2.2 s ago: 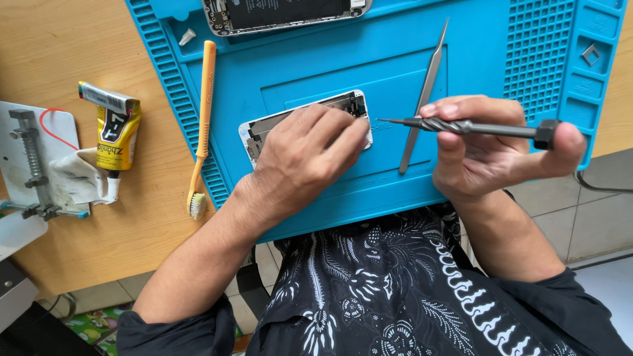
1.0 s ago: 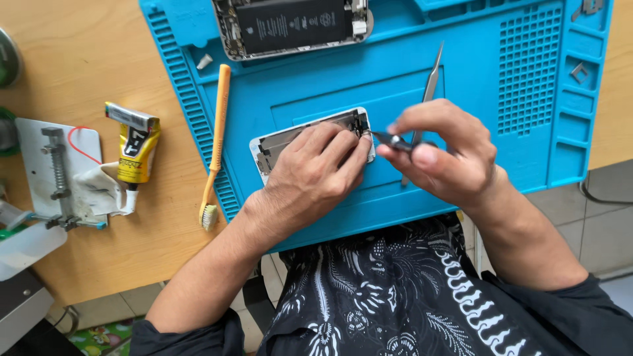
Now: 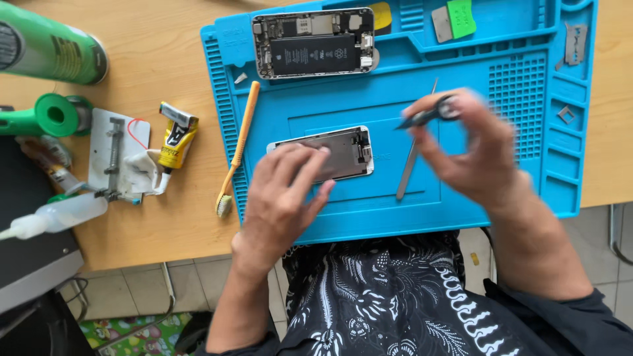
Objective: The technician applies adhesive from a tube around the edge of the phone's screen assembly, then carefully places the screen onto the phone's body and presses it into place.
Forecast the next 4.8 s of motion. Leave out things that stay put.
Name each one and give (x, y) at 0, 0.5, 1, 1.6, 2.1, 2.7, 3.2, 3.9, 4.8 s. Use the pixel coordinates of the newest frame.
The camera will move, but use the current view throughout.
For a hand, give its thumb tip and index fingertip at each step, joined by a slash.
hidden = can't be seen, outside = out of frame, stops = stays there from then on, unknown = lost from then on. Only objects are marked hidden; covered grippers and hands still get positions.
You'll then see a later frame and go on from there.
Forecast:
metal precision screwdriver: (430, 114) (441, 63) (450, 71) stops
steel tweezers: (415, 144) (415, 144) (425, 135) (417, 94) (430, 90) stops
white phone screen assembly: (320, 157) (320, 157) (320, 157) (320, 157) (311, 163) (390, 206) (364, 166) (272, 149) (266, 148)
phone body with black battery: (314, 43) (314, 43) (314, 43) (314, 43) (307, 57) (337, 136) (419, 153) (419, 153) (382, 181)
orange toothbrush: (239, 148) (239, 148) (239, 148) (239, 148) (239, 148) (239, 148) (239, 148) (224, 133) (216, 138)
small metal SIM tray: (567, 115) (567, 115) (567, 115) (567, 115) (567, 115) (567, 115) (567, 115) (548, 116) (407, 175)
left hand: (333, 178)/(325, 151) (346, 185)/(332, 148) (415, 151)/(399, 162) (392, 104)/(395, 83) (297, 88)/(299, 6) (311, 168)/(317, 99) (356, 184)/(358, 172) (286, 152)/(257, 123) (379, 180)/(372, 176)
right hand: (411, 131)/(433, 109) (456, 65)/(450, 56) (494, 62)/(500, 40) (572, 41)/(563, 38) (331, 182)/(309, 140) (394, 236)/(399, 186) (391, 212)/(419, 169) (551, 120)/(553, 112) (407, 172)/(409, 174)

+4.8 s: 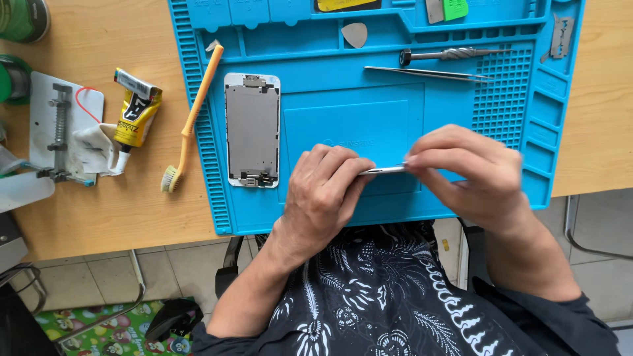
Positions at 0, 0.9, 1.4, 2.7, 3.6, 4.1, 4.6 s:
white phone screen assembly: (252, 130) (252, 130) (255, 130) (341, 146) (283, 147) (281, 180) (293, 184)
phone body with black battery: (384, 170) (351, 170) (369, 145) (373, 148) (388, 135) (382, 134) (382, 135)
left hand: (375, 170)/(368, 165) (362, 164)/(355, 166) (268, 131)/(218, 102) (348, 203)/(320, 140) (335, 176)/(319, 108) (327, 187)/(311, 126) (331, 184)/(321, 127)
right hand: (407, 162)/(409, 164) (374, 174)/(372, 166) (383, 131)/(375, 107) (350, 138)/(340, 142) (359, 134)/(349, 124) (352, 145)/(343, 138) (351, 145)/(342, 135)

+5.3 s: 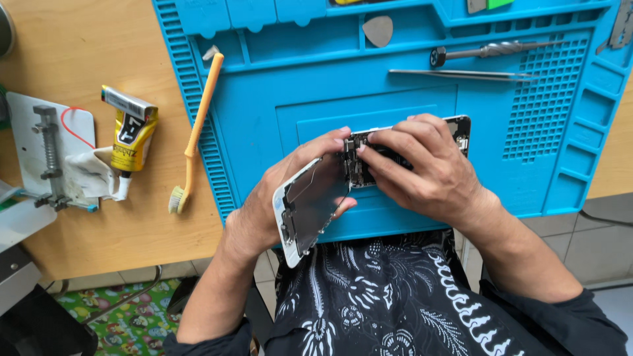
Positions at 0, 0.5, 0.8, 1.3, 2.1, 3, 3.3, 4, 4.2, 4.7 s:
white phone screen assembly: (313, 203) (314, 201) (315, 204) (318, 208) (327, 207) (331, 209) (330, 208) (332, 210) (332, 210) (337, 213)
left hand: (352, 204)/(340, 142) (352, 203)/(341, 141) (353, 202)/(342, 142) (354, 202)/(343, 142) (360, 209)/(345, 141) (366, 206)/(352, 143) (364, 206)/(352, 142) (363, 206)/(351, 142) (361, 208)/(351, 143) (364, 212)/(353, 145)
right hand: (368, 164)/(362, 149) (370, 164)/(362, 151) (373, 161)/(365, 149) (372, 160)/(363, 151) (375, 158)/(357, 153) (375, 165)/(367, 151) (373, 170)/(367, 151) (374, 167)/(367, 150) (376, 161)/(367, 150) (380, 168)/(370, 148)

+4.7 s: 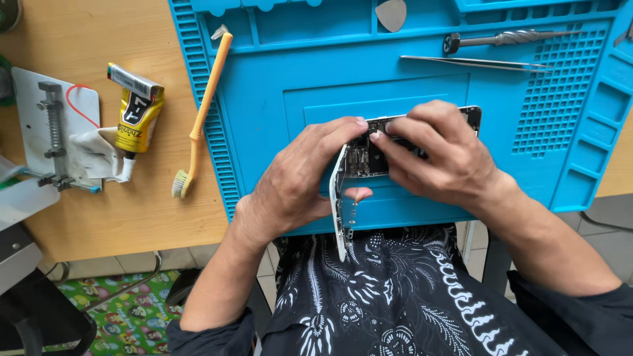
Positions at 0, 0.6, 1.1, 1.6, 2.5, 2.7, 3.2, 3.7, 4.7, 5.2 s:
white phone screen assembly: (343, 198) (343, 197) (345, 198) (348, 197) (348, 204) (348, 203) (349, 204) (349, 204) (357, 203) (409, 175)
left hand: (371, 197)/(362, 128) (372, 196)/(363, 128) (373, 196)/(363, 127) (374, 195)/(365, 127) (372, 197)/(359, 132) (372, 197)/(360, 130) (372, 197)/(360, 131) (371, 196)/(361, 131) (376, 193)/(365, 130) (384, 185)/(384, 126)
right hand: (388, 155)/(378, 134) (385, 158)/(378, 139) (383, 158)/(377, 136) (382, 150)/(378, 135) (384, 160)/(376, 136) (383, 161)/(375, 140) (379, 161)/(375, 137) (386, 145)/(376, 137) (386, 145)/(372, 124) (550, 118)/(560, 88)

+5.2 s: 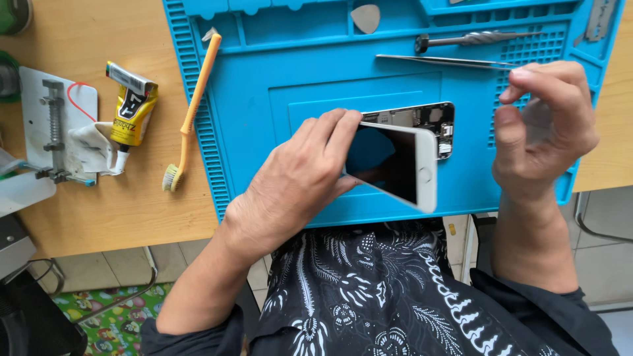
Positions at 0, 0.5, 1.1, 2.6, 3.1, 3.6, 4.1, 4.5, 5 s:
white phone screen assembly: (384, 163) (395, 135) (414, 157) (459, 117) (385, 167) (397, 170) (433, 178) (404, 166) (403, 162)
phone body with black battery: (398, 134) (396, 138) (414, 153) (455, 109) (385, 163) (397, 164) (434, 172) (404, 162) (403, 159)
left hand: (363, 175)/(357, 115) (356, 170)/(349, 117) (383, 170)/(386, 156) (406, 156)/(407, 139) (375, 173)/(374, 157) (382, 177)/(381, 164) (419, 160)/(405, 176) (394, 161)/(371, 172) (401, 165)/(381, 161)
right hand: (506, 104)/(514, 77) (456, 121)/(462, 89) (437, 169)/(426, 147) (439, 143)/(474, 85) (392, 167)/(395, 157) (408, 166)/(408, 145) (420, 172)/(428, 158) (412, 171)/(405, 154) (406, 165)/(402, 153)

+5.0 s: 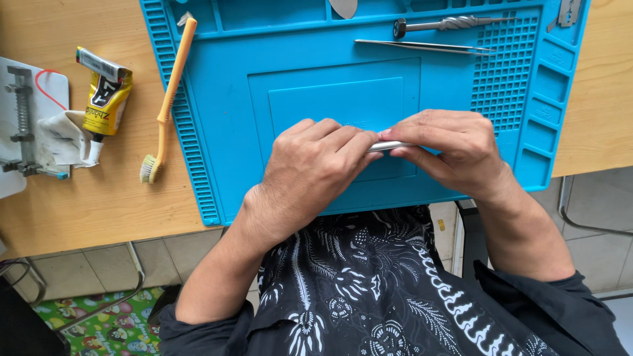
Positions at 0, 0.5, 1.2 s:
white phone screen assembly: (386, 147) (368, 162) (392, 147)
phone body with black battery: (386, 144) (368, 162) (392, 144)
left hand: (383, 150)/(363, 147) (352, 108)/(367, 124) (389, 150)/(363, 154)
right hand: (388, 150)/(385, 138) (409, 116)/(384, 88) (394, 154)/(388, 140)

